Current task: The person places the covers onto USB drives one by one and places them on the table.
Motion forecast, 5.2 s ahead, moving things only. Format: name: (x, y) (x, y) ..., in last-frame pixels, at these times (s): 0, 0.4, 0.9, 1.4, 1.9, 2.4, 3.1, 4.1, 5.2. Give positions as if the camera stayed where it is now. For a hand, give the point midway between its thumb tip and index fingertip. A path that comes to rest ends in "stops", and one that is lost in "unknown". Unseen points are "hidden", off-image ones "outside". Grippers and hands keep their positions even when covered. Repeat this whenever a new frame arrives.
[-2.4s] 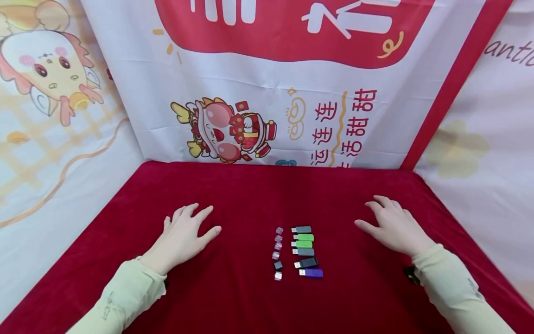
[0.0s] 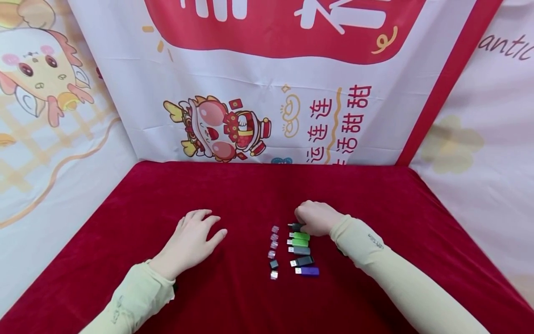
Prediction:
grey USB drive: (297, 227) (299, 223) (306, 222) (310, 217) (310, 216) (308, 216) (309, 216) (308, 210) (300, 198)
clear USB cap: (275, 229) (275, 229) (275, 229) (275, 229) (275, 229) (275, 229) (274, 232) (275, 210) (281, 199)
left hand: (219, 226) (220, 226) (236, 220) (253, 216) (267, 223) (272, 228) (270, 232) (272, 213) (280, 201)
right hand: (299, 227) (299, 226) (306, 227) (311, 220) (311, 219) (308, 219) (310, 219) (309, 213) (301, 200)

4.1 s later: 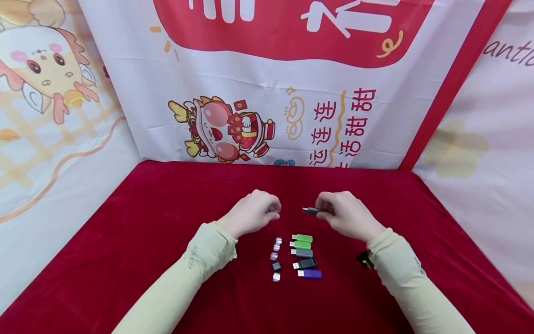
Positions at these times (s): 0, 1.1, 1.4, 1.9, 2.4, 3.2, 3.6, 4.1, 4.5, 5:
grey USB drive: (312, 212) (305, 199) (304, 198) (302, 201) stops
clear USB cap: (279, 211) (286, 199) (287, 199) (289, 200) (291, 202) stops
left hand: (275, 215) (284, 202) (285, 202) (286, 203) (288, 205) (288, 206) stops
right hand: (313, 215) (305, 201) (305, 200) (303, 203) (301, 205) stops

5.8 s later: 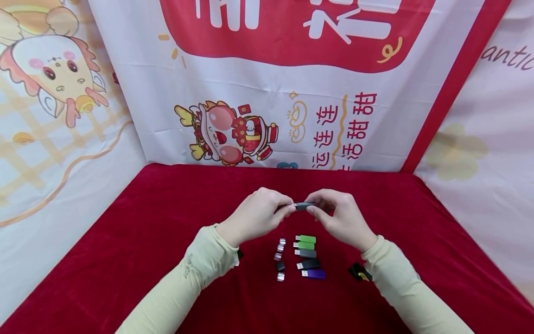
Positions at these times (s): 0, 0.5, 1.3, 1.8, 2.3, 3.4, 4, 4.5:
grey USB drive: (303, 206) (303, 208) (301, 211) (299, 223) (297, 225) (300, 230) stops
clear USB cap: (293, 206) (293, 207) (292, 211) (290, 222) (289, 225) (294, 229) stops
left hand: (290, 212) (290, 213) (288, 217) (286, 226) (273, 231) (268, 237) (265, 235) (266, 230)
right hand: (302, 209) (301, 210) (299, 215) (299, 227) (296, 226) (298, 227) (307, 229) (309, 237)

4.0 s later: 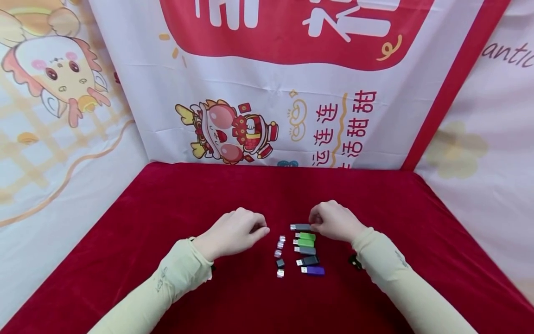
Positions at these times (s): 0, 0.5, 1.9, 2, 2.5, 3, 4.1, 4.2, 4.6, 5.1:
green USB drive: (306, 236) (306, 236) (304, 235) (304, 235) (305, 231) (308, 226) (307, 226) stops
clear USB cap: (282, 238) (282, 238) (282, 238) (282, 238) (282, 238) (282, 238) (283, 239) (283, 239) (282, 228) (280, 225)
left hand: (265, 233) (265, 228) (267, 232) (267, 233) (266, 235) (277, 238) (279, 241) (280, 241) (278, 230) (276, 227)
right hand: (306, 226) (308, 235) (304, 239) (304, 239) (305, 234) (308, 229) (307, 228) (307, 228) (306, 227) (303, 227)

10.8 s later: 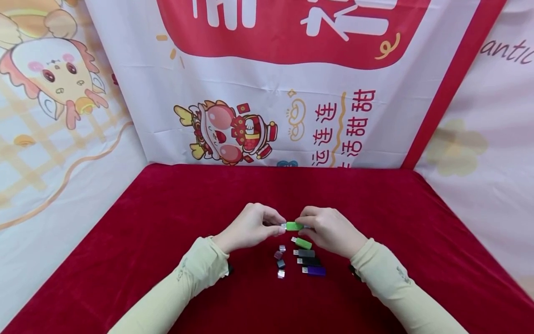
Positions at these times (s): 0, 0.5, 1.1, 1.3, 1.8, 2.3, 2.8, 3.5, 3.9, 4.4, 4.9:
green USB drive: (293, 226) (301, 226) (304, 233) (302, 233) (301, 234) (301, 234) (301, 234) (301, 234) (301, 234) hidden hidden
green USB drive: (302, 243) (302, 243) (302, 243) (302, 243) (302, 243) (302, 243) (301, 242) (300, 243) (302, 242) (304, 235) (307, 232)
clear USB cap: (284, 226) (293, 227) (296, 235) stops
left hand: (282, 228) (273, 227) (273, 229) (273, 230) (273, 230) (273, 231) (273, 231) (275, 237) (277, 244) (278, 247) (280, 249)
right hand: (293, 231) (301, 228) (304, 234) (302, 234) (302, 233) (300, 240) (300, 244) (300, 248) (300, 246) (303, 240) (305, 235)

